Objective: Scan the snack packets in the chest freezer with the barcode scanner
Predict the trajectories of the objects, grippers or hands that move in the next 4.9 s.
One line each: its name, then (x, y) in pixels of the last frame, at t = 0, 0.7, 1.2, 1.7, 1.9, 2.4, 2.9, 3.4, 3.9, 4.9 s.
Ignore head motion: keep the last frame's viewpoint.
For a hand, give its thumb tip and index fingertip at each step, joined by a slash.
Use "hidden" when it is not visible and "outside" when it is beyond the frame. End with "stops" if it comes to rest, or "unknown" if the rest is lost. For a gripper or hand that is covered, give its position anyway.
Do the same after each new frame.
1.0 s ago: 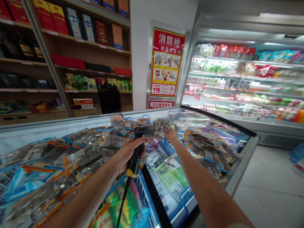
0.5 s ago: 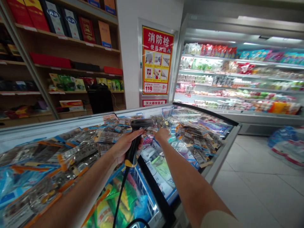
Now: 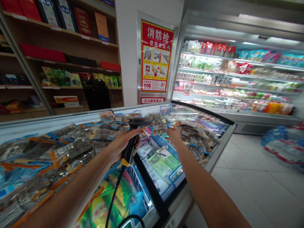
black and yellow barcode scanner: (132, 139) (137, 140) (139, 142) (140, 142) (136, 139) (130, 139) (121, 142) (129, 145) (131, 146) (143, 135)
clear snack packet with orange and blue trim: (162, 126) (162, 127) (163, 127) (163, 128) (167, 126) (178, 130) hidden hidden hidden hidden
clear snack packet with orange and blue trim: hidden hidden hidden hidden hidden hidden (138, 132) (160, 127) (166, 126) (172, 121)
left hand: (143, 129)/(143, 135) (149, 131)/(149, 136) (150, 133)/(150, 138) (152, 136)/(150, 140) (145, 130)/(146, 135) (138, 129)/(138, 138) (129, 130)/(131, 135) (140, 135)/(139, 144) (142, 136)/(141, 144) (152, 126)/(150, 134)
right hand: (168, 129)/(167, 128) (165, 129)/(165, 129) (164, 129)/(165, 130) (163, 130)/(164, 130) (171, 129)/(172, 128) (180, 127)/(181, 125) (136, 136)/(145, 134) (161, 131)/(163, 128) (170, 126)/(172, 125) (175, 125)/(177, 121)

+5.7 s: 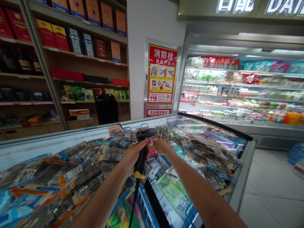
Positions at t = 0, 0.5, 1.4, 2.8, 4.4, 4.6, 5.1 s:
black and yellow barcode scanner: (143, 151) (154, 159) (162, 168) (143, 171) (131, 181) (135, 179) (151, 179)
clear snack packet with orange and blue trim: (152, 144) (166, 149) (177, 148) (183, 147) hidden hidden hidden
clear snack packet with orange and blue trim: hidden hidden hidden hidden (146, 166) (160, 156) (175, 147)
left hand: (149, 139)/(151, 146) (164, 146)/(164, 154) (175, 157)/(171, 164) (156, 160)/(154, 169) (144, 165)/(144, 173) (148, 165)/(148, 169) (164, 165)/(164, 172)
right hand: (151, 146)/(152, 143) (172, 148)/(174, 148) (182, 147)/(183, 147) (191, 148)/(190, 144) (147, 173)/(153, 171) (163, 156)/(165, 155) (178, 151)/(179, 149)

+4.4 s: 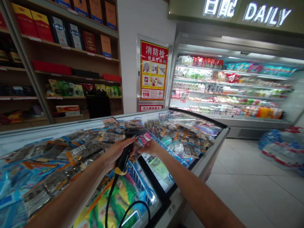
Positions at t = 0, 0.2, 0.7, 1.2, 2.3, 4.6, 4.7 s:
black and yellow barcode scanner: (127, 148) (130, 148) (142, 147) (144, 148) (133, 149) stops
clear snack packet with orange and blue trim: (139, 146) (151, 138) (163, 132) (164, 134) hidden hidden hidden
left hand: (137, 138)/(137, 144) (140, 137)/(140, 142) (152, 137)/(152, 143) (154, 139)/(153, 144) (142, 139)/(142, 144) (145, 141)/(144, 147) (145, 140)/(144, 146)
right hand: (140, 151)/(145, 150) (153, 138)/(155, 137) (165, 135)/(167, 133) (165, 135)/(168, 134) unknown

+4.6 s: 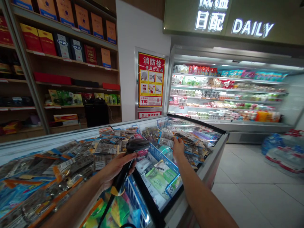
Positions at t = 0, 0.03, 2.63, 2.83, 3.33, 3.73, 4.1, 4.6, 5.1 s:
black and yellow barcode scanner: (126, 164) (126, 164) (124, 161) (126, 161) (125, 160) (122, 160) (120, 160) (119, 159) (124, 160)
clear snack packet with orange and blue trim: hidden hidden (158, 141) (160, 141) (162, 139) (176, 133) hidden hidden hidden
clear snack packet with orange and blue trim: hidden hidden hidden hidden hidden hidden hidden (141, 147) (157, 141)
left hand: (138, 152)/(137, 159) (137, 152)/(137, 158) (134, 148)/(135, 153) (137, 150)/(137, 156) (135, 150)/(135, 155) (132, 147)/(134, 153) (130, 147)/(131, 153) (128, 147)/(129, 154) (134, 149)/(134, 155)

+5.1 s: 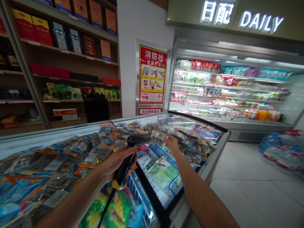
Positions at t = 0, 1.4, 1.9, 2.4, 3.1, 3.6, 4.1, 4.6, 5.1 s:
black and yellow barcode scanner: (128, 158) (131, 154) (130, 149) (131, 150) (134, 154) (131, 151) (127, 148) (125, 146) (127, 149)
clear snack packet with orange and blue trim: (160, 138) (173, 130) hidden hidden hidden hidden hidden hidden hidden
clear snack packet with orange and blue trim: hidden hidden (140, 146) (150, 141) (163, 136) (169, 134) hidden hidden hidden
clear snack packet with orange and blue trim: hidden hidden hidden hidden hidden hidden (141, 135) (140, 135) (153, 136)
left hand: (139, 146)/(139, 152) (141, 142)/(140, 149) (138, 137)/(138, 145) (139, 139)/(141, 146) (143, 144)/(142, 153) (140, 140)/(139, 147) (135, 136)/(136, 143) (132, 134)/(134, 141) (135, 137)/(136, 144)
right hand: (164, 138)/(164, 137) (177, 131)/(178, 129) (139, 148)/(141, 151) unknown

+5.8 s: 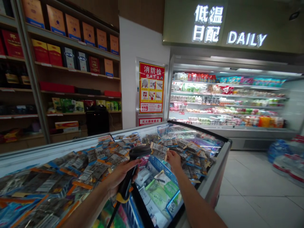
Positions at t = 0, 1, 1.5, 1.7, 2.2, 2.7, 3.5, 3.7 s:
black and yellow barcode scanner: (131, 172) (131, 171) (129, 169) (129, 169) (124, 165) (103, 179) (103, 181) (110, 179)
clear snack packet with orange and blue trim: (160, 151) (158, 152) (172, 142) (178, 143) hidden hidden hidden hidden
clear snack packet with orange and blue trim: hidden hidden hidden hidden hidden hidden (141, 165) (154, 156)
left hand: (139, 159)/(139, 168) (140, 159)/(140, 168) (137, 158)/(138, 169) (137, 157)/(138, 167) (131, 153)/(132, 163) (114, 165)/(114, 172) (114, 166)/(115, 173) (121, 165)/(122, 173)
right hand: (166, 150)/(167, 151) (165, 151)/(167, 152) (181, 140)/(181, 141) (185, 140)/(186, 141) (189, 147)/(189, 143) (142, 167)/(144, 164) (147, 167)/(149, 166) (161, 156)/(162, 156)

